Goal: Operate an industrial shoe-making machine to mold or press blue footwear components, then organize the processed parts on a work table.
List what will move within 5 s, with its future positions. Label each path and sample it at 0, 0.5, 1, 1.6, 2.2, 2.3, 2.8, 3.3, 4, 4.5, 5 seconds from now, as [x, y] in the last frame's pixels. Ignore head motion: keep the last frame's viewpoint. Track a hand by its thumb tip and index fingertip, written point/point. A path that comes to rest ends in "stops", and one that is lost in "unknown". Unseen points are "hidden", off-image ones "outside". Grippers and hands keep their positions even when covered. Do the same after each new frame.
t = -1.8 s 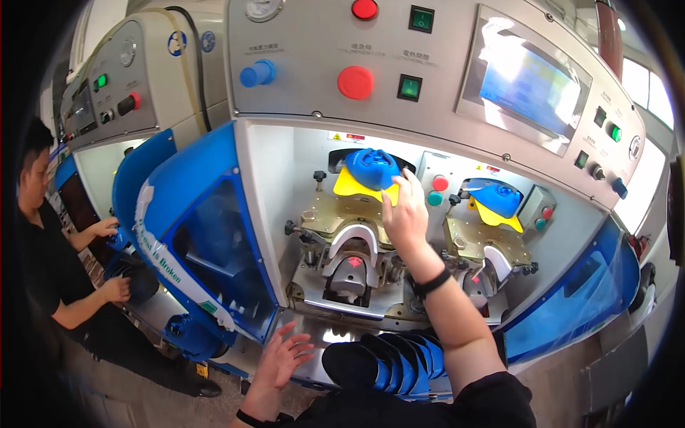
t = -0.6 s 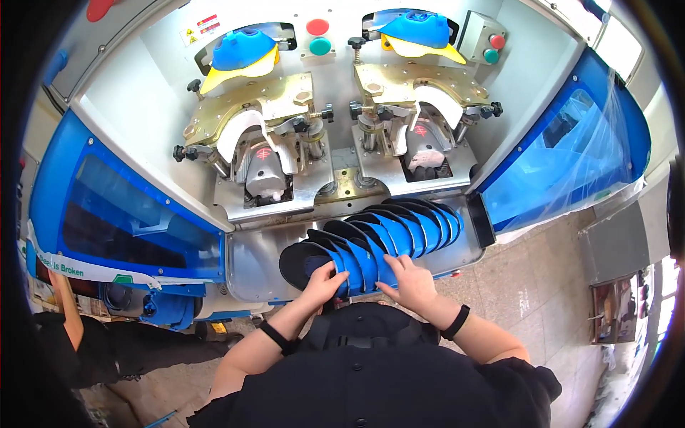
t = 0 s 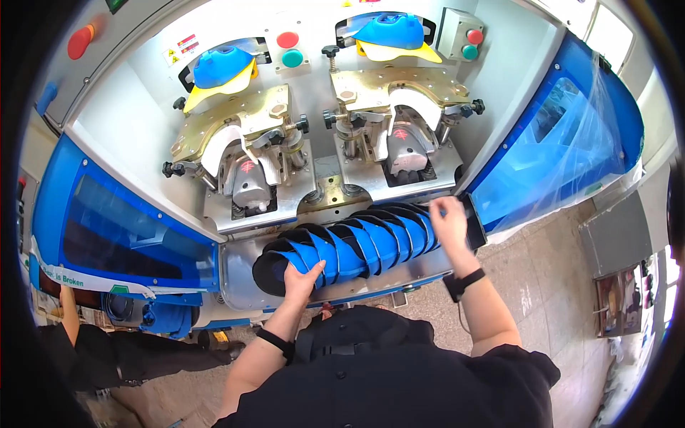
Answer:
stack of blue shoe uppers: [351, 248] [347, 248] [349, 252] [347, 249] [352, 250] [358, 248] [369, 242] stops
left hand: [324, 261]/[309, 249] [316, 254]/[309, 243] [329, 259]/[325, 250] [271, 264]/[282, 280] [274, 280]/[275, 290] [276, 278]/[276, 288] [271, 278]/[270, 284] [262, 272]/[259, 283] [289, 230]/[279, 239] [283, 231]/[273, 239] [277, 244]/[269, 253]
right hand: [428, 207]/[433, 206] [410, 223]/[414, 222] [414, 225]/[423, 218] [432, 132]/[432, 114] [615, 94]/[628, 83] [633, 99]/[639, 100] [620, 89]/[622, 104] [608, 86]/[615, 95] [604, 88]/[612, 90] [602, 92]/[612, 90] [609, 96]/[619, 89]

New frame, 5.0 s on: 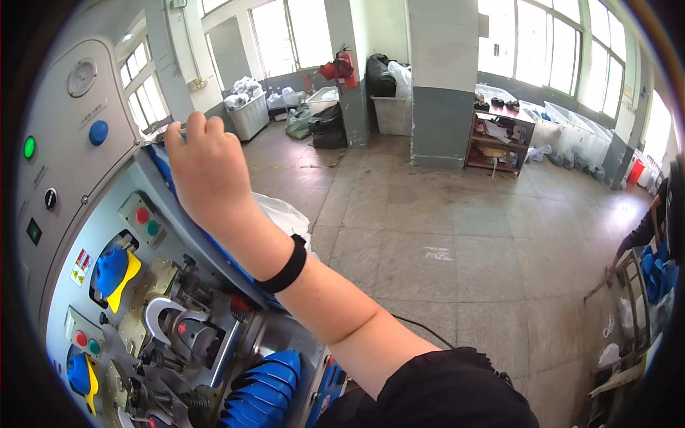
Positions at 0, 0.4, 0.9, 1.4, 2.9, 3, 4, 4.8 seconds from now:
blue laced shoe upper: [78, 372] [78, 372] [78, 372] [78, 372] outside outside outside outside
right hand: [187, 155]/[185, 135] [196, 144]/[188, 119] [179, 158]/[176, 133] [88, 331]/[92, 328] outside outside outside outside

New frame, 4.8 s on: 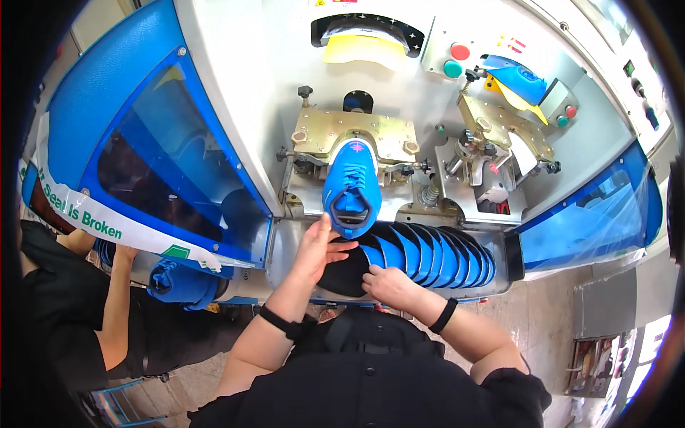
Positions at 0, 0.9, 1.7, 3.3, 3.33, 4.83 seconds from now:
blue laced shoe upper: [517, 80] [517, 80] [517, 80] [527, 129] [527, 138] [488, 191]
blue laced shoe upper: [351, 269] [357, 201] [371, 52] [373, 39] stops
left hand: [323, 211]/[341, 221] [335, 235]/[321, 188] [279, 237]/[280, 208] [390, 283]/[385, 285] [398, 282]/[394, 285] [482, 215]/[479, 229]
right hand: [376, 293]/[370, 286] [400, 292]/[415, 263] [393, 74]/[403, 59] [533, 164]/[537, 160] [530, 178]/[534, 173] [493, 212]/[496, 195]

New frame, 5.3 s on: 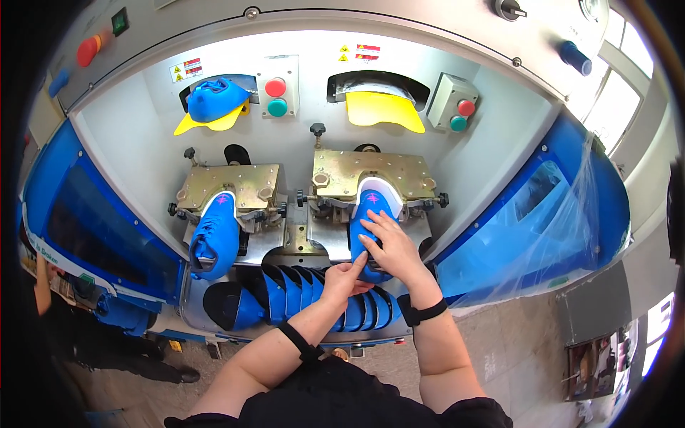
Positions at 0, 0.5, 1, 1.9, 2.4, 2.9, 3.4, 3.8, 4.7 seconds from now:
blue laced shoe upper: [233, 306] [233, 306] [234, 301] [362, 173] [396, 100] [383, 98] [385, 92] stops
left hand: [364, 253]/[366, 270] [365, 255]/[367, 272] [268, 296]/[257, 298] [276, 329]/[281, 312] [266, 324]/[268, 314] [273, 323]/[276, 314] [252, 321]/[254, 315] [256, 304]/[255, 309] [217, 255]/[223, 256]
right hand: [363, 240]/[366, 222] [366, 240]/[366, 223] [374, 236]/[374, 220] [370, 254]/[375, 240] [396, 144]/[404, 135] [390, 108]/[398, 100] [435, 148]/[439, 140] [427, 192]/[420, 185] [221, 296]/[213, 273]

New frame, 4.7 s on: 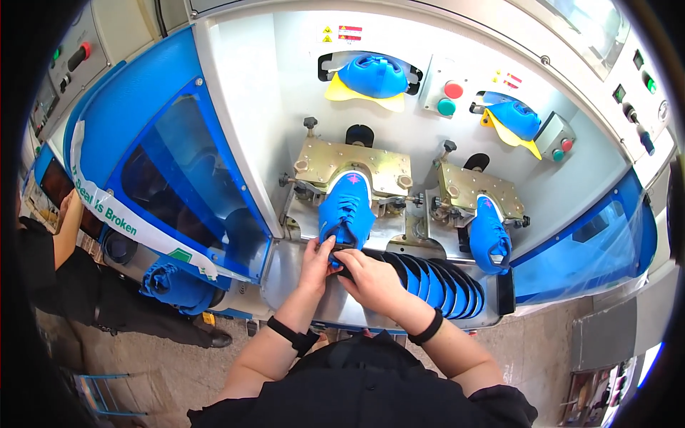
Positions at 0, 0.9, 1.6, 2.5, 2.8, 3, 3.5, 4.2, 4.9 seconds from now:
blue laced shoe upper: [346, 216] [345, 215] [345, 215] [345, 215] [344, 215] [344, 215] [345, 217] [344, 217] [303, 285]
left hand: [330, 236]/[327, 237] [336, 240]/[332, 240] [336, 240]/[329, 240] [335, 239]/[329, 237] [335, 239]/[328, 237] [336, 239]/[329, 237] [331, 239]/[327, 239] [327, 239]/[328, 240] [287, 312]/[283, 294]
right hand: [343, 280]/[341, 256] [343, 289]/[343, 258] [346, 289]/[345, 259] [347, 290]/[345, 257] [346, 290]/[345, 257] [346, 290]/[346, 257] [352, 313]/[344, 293] [364, 334]/[353, 316] [363, 327]/[354, 320]

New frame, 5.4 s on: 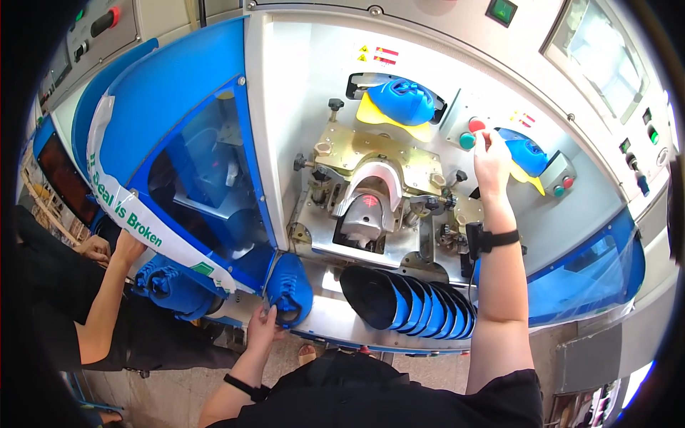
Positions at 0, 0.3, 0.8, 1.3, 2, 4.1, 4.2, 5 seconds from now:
blue laced shoe upper: [401, 102] [401, 102] [377, 185] [362, 228] [363, 226] [357, 235] stops
blue laced shoe upper: [371, 297] [371, 297] [371, 297] hidden hidden [432, 295] [437, 287] [384, 168]
left hand: [275, 309]/[266, 307] [279, 318]/[275, 316] [333, 279]/[345, 273] [339, 259]/[354, 263] [339, 255]/[357, 258] [345, 298]/[349, 305] [363, 310]/[363, 316] [316, 249]/[343, 240]
right hand: [477, 133]/[478, 133] [459, 109]/[463, 112] [369, 245]/[375, 235] [344, 263]/[362, 238] [346, 252]/[350, 231] [478, 300]/[468, 298] [486, 297]/[474, 295] [419, 232]/[428, 215]

